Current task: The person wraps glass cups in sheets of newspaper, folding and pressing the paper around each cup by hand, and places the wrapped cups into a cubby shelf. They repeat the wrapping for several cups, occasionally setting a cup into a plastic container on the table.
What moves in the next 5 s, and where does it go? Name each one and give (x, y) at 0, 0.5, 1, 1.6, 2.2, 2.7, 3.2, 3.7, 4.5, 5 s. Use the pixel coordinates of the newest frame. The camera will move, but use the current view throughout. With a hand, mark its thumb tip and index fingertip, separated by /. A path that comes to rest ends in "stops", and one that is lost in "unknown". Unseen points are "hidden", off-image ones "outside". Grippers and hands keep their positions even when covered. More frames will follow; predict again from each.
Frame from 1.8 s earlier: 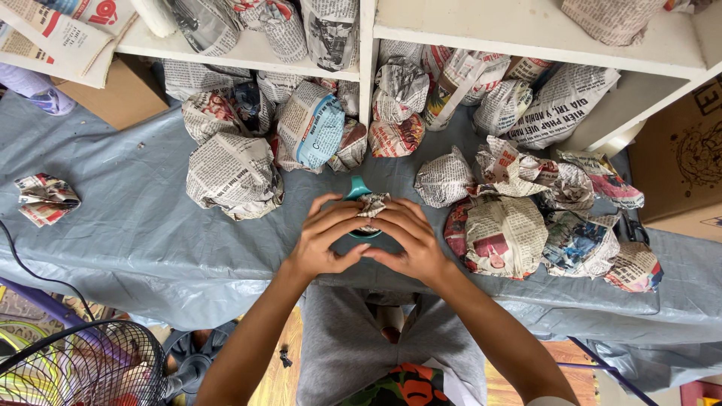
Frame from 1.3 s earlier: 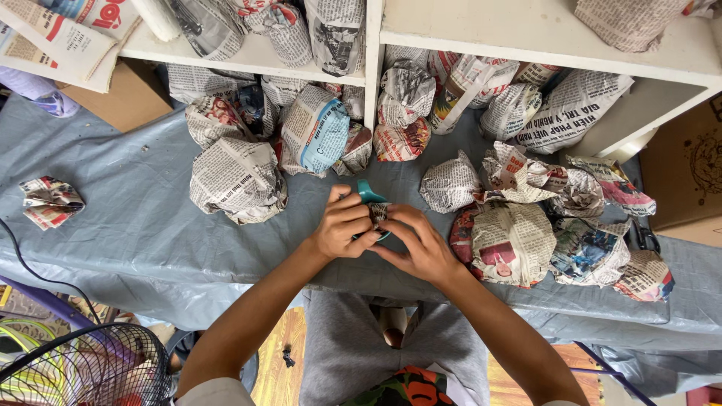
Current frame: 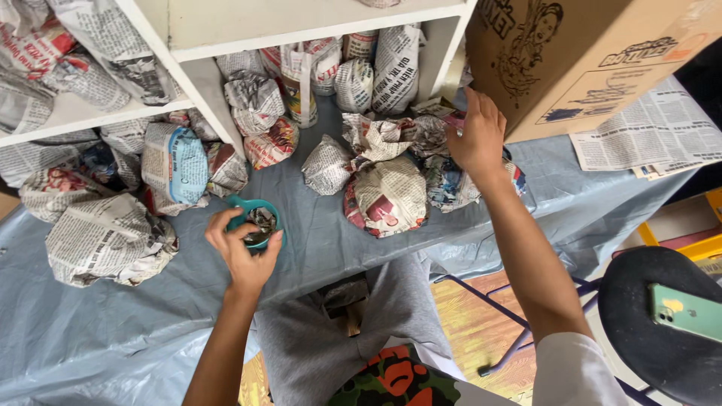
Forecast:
teal plastic cup: (258, 224) (255, 225) (289, 180) (283, 180) (283, 180) (283, 180) (283, 180) (283, 180) (279, 177) (286, 184)
small crumpled newspaper wad: (259, 222) (257, 225) (290, 180) (283, 175) (283, 175) (283, 175) (283, 175) (283, 175) hidden hidden
newspaper piece with pink print: (444, 114) (435, 118) (418, 161) (348, 227) (327, 258) (315, 270) (314, 282) (318, 276) (287, 184) (289, 188)
left hand: (281, 228)/(254, 225) (286, 233)/(228, 206) (319, 189)/(264, 162) (337, 255)/(293, 222) (273, 267)/(275, 258) (261, 259)/(266, 262) (239, 273)/(238, 255) (319, 269)/(296, 245) (282, 195)/(281, 182) (306, 204)/(289, 199)
right hand: (450, 123)/(467, 86) (449, 131)/(446, 122) (440, 170)/(449, 161) (371, 256)/(369, 247) (370, 243)/(368, 219) (360, 293)/(340, 247) (362, 250)/(361, 245) (330, 264)/(329, 244) (307, 180)/(285, 170) (321, 213)/(297, 188)

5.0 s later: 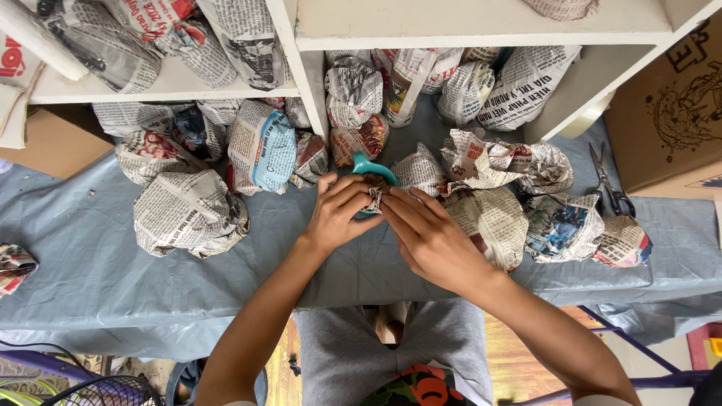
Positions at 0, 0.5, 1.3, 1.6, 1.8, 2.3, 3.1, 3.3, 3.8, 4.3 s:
cream newspaper-wrapped cup: (479, 162) (479, 162) (479, 162) (477, 163) (473, 162) (480, 159) (499, 145) (496, 149) (458, 250) (447, 267)
left hand: (383, 212)/(368, 205) (379, 223)/(367, 203) (383, 217)/(361, 209) (382, 210)/(364, 204) (381, 211)/(363, 204) (382, 210)/(359, 201) (387, 225)/(372, 200) (423, 245)/(413, 222) (462, 246)/(448, 202) (429, 237)/(420, 239)
right hand: (406, 236)/(387, 204) (393, 223)/(380, 202) (418, 228)/(394, 192) (469, 194)/(486, 146) (480, 170)/(490, 163) (478, 179)/(478, 162) (499, 143)/(502, 141) (523, 151)/(515, 150) (501, 231)/(478, 228) (469, 227)/(479, 222)

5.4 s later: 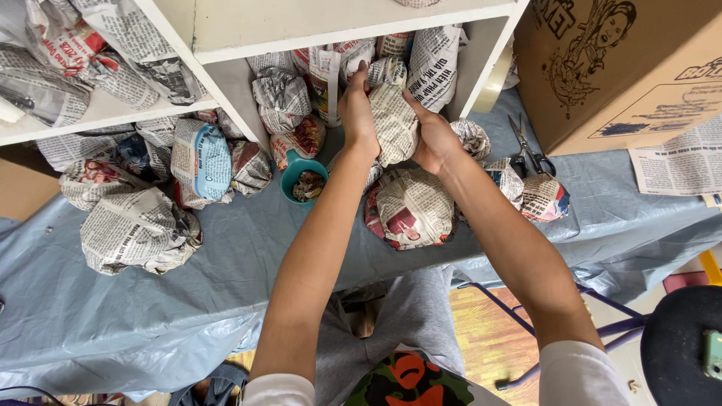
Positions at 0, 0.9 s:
cream newspaper-wrapped cup: (391, 121) (366, 133)
left hand: (359, 64)/(369, 62) (361, 202)/(345, 140)
right hand: (408, 93)/(387, 98) (367, 103)/(382, 119)

